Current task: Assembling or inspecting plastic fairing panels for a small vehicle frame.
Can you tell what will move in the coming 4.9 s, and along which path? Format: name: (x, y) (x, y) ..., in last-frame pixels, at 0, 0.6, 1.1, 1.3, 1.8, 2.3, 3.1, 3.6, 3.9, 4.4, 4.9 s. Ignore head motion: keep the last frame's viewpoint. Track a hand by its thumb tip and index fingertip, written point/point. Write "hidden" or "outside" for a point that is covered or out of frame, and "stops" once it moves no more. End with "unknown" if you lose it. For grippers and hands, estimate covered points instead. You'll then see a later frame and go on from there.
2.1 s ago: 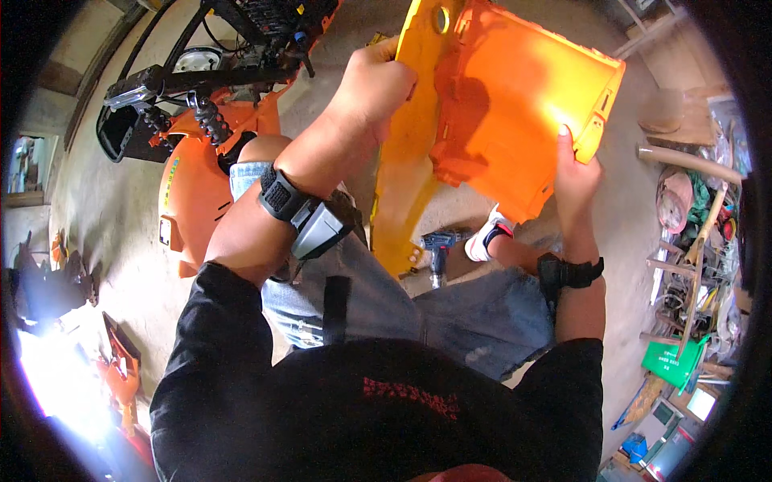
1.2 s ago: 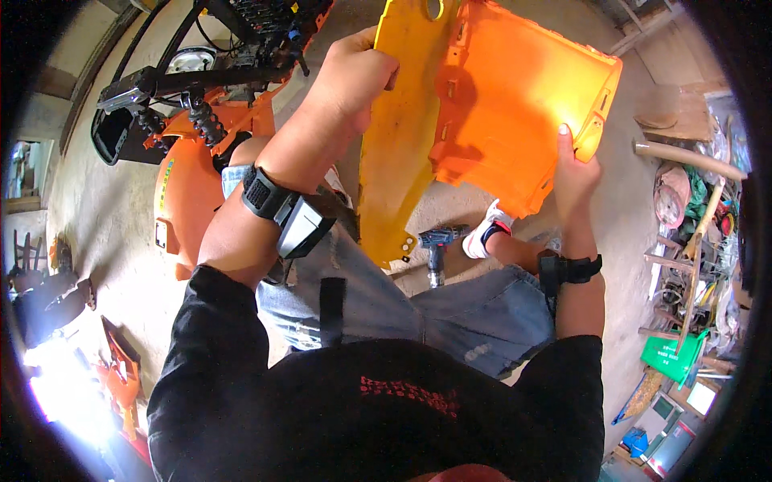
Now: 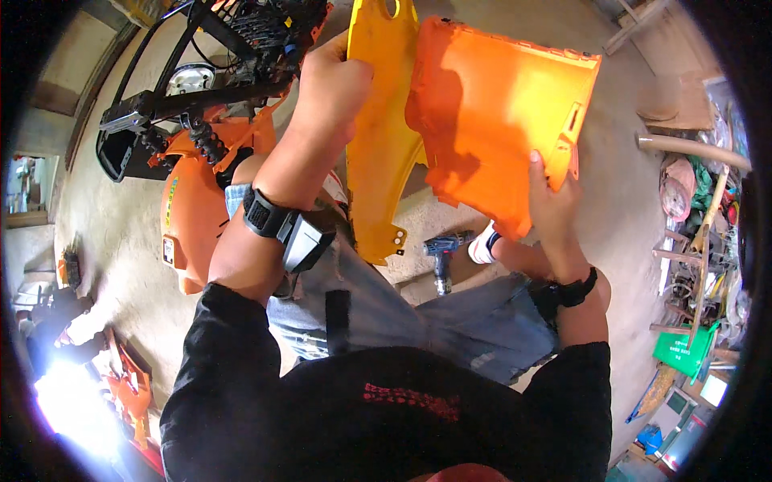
long yellow side fairing panel: (384, 127) (404, 131) (398, 140) (395, 143) (391, 145) (394, 152) (479, 188) (459, 203) (451, 198) (440, 162) (372, 181)
curved orange fairing panel: (499, 118) (529, 100) (519, 106) (520, 107) (513, 106) (513, 110) (540, 206) (494, 231) (488, 225) (504, 165) (428, 183)
left hand: (370, 64)/(387, 41) (400, 86)/(415, 60) (385, 89)/(403, 57) (384, 89)/(402, 57) (380, 84)/(398, 61) (382, 81)/(396, 71) (513, 141)/(513, 142) (488, 168)/(486, 166) (481, 161)/(481, 159) (449, 121)/(457, 112) (366, 142)/(367, 134)
right hand: (537, 157)/(541, 150) (553, 145)/(557, 137) (547, 146)/(552, 138) (549, 149)/(555, 141) (542, 149)/(548, 141) (547, 145)/(549, 140) (562, 229)/(564, 234) (517, 239)/(516, 251) (511, 232)/(510, 244) (524, 187)/(523, 197) (452, 189)/(459, 198)

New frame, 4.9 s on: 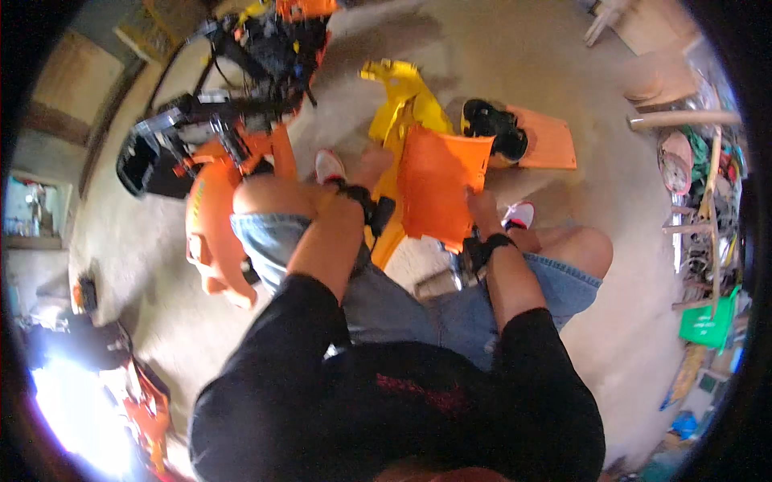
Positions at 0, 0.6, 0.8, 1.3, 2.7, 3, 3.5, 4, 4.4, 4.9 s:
long yellow side fairing panel: (391, 187) (369, 195) (374, 189) (391, 184) (395, 160) (392, 161) (392, 176) (382, 183) (397, 185) (393, 191)
curved orange fairing panel: (442, 183) (415, 172) (423, 175) (439, 173) (440, 174) (439, 174) (438, 184) (429, 183) (439, 187) (440, 188)
left hand: (382, 151)/(383, 145) (357, 169)/(354, 168) (370, 164)/(368, 162) (394, 148)/(392, 143) (392, 172)/(393, 157) (389, 175)/(387, 164) (388, 175)/(384, 163) (391, 150)/(388, 136) (410, 148)/(404, 136) (411, 150)/(408, 138)
right hand: (464, 185)/(472, 195) (438, 169)/(450, 177) (445, 173)/(457, 176) (426, 175)/(442, 145) (396, 168)/(402, 136) (396, 164)/(396, 140) (421, 146)/(422, 129) (400, 147)/(408, 132) (408, 148)/(423, 131) (412, 150)/(425, 135)

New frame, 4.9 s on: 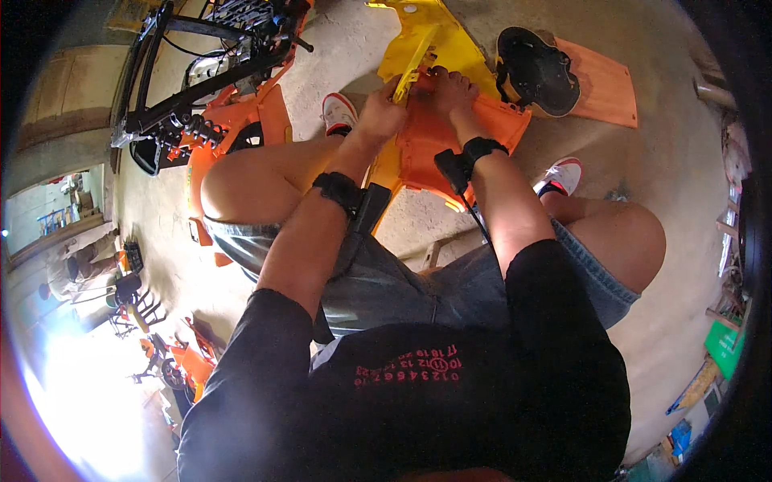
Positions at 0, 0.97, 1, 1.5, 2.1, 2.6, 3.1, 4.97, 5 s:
left hand: (407, 98)/(405, 82) (404, 116)/(412, 100) (402, 116)/(409, 100) (414, 105)/(404, 99) (404, 110)/(408, 92) (406, 111)/(412, 95) (407, 109)/(409, 95) (380, 158)/(381, 147) (381, 157)/(382, 146)
right hand: (420, 90)/(436, 70) (429, 95)/(446, 78) (427, 96)/(445, 79) (450, 88)/(456, 76) (421, 95)/(442, 79) (430, 94)/(451, 75) (424, 94)/(445, 76) (429, 153)/(441, 116) (427, 158)/(441, 120)

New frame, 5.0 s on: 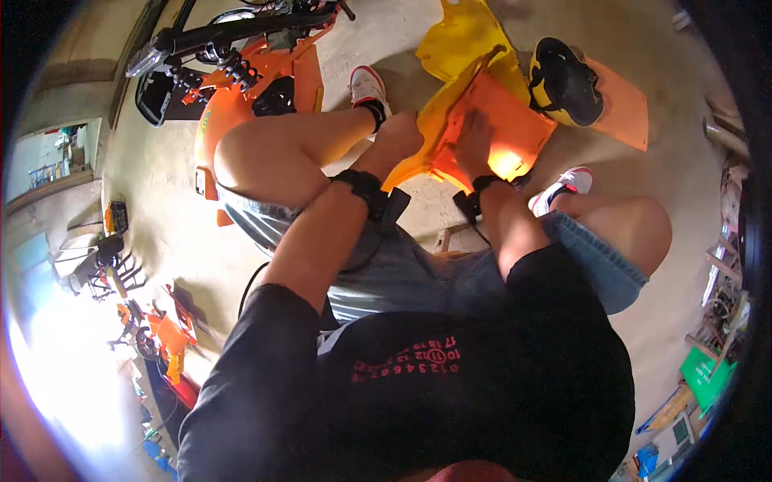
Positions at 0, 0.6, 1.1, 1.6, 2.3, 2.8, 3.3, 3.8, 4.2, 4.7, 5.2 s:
long yellow side fairing panel: (432, 120) (428, 58) (448, 73) (467, 68) (458, 61) (439, 70) (442, 85) (444, 97) (431, 92) (407, 83) (418, 84)
curved orange fairing panel: (496, 130) (525, 68) (576, 72) (570, 65) (572, 65) (573, 54) (568, 59) (567, 64) (560, 57) (541, 30) (547, 27)
left hand: (413, 133)/(413, 123) (395, 67)/(404, 55) (407, 82)/(434, 62) (437, 97)/(467, 62) (427, 87)/(454, 55) (404, 43)/(429, 21) (409, 42)/(431, 39) (415, 48)/(434, 45) (404, 45)/(411, 45) (373, 25)/(375, 27) (367, 30)/(384, 17)
right hand: (449, 144)/(469, 109) (444, 100)/(473, 55) (531, 62)/(529, 15) (530, 60)/(531, 7) (515, 40)/outside (512, 57)/outside (524, 63)/(518, 6) (509, 68)/(517, 11) (536, 49)/(535, 4) (580, 32)/(605, 19) (586, 27)/(606, 15)

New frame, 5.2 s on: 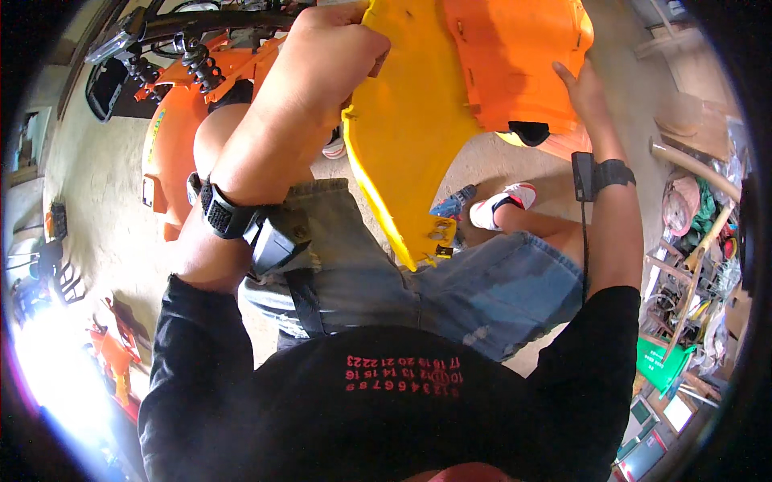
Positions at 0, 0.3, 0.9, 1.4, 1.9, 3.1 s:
long yellow side fairing panel: (410, 111) (409, 113) (408, 100) (420, 102) (416, 90) (434, 92)
curved orange fairing panel: (519, 58) (525, 61) (520, 56) (535, 59) (516, 48) (523, 89)
left hand: (371, 47)/(388, 35) (369, 41)/(386, 25) (386, 29)/(399, 15) (379, 38)/(401, 21) (378, 28)/(403, 12) (399, 84)/(427, 29)
right hand: (558, 64)/(580, 54) (561, 70)/(571, 56) (561, 62)/(568, 58) (580, 63)/(583, 58) (561, 54)/(583, 60) (464, 90)/(476, 32)

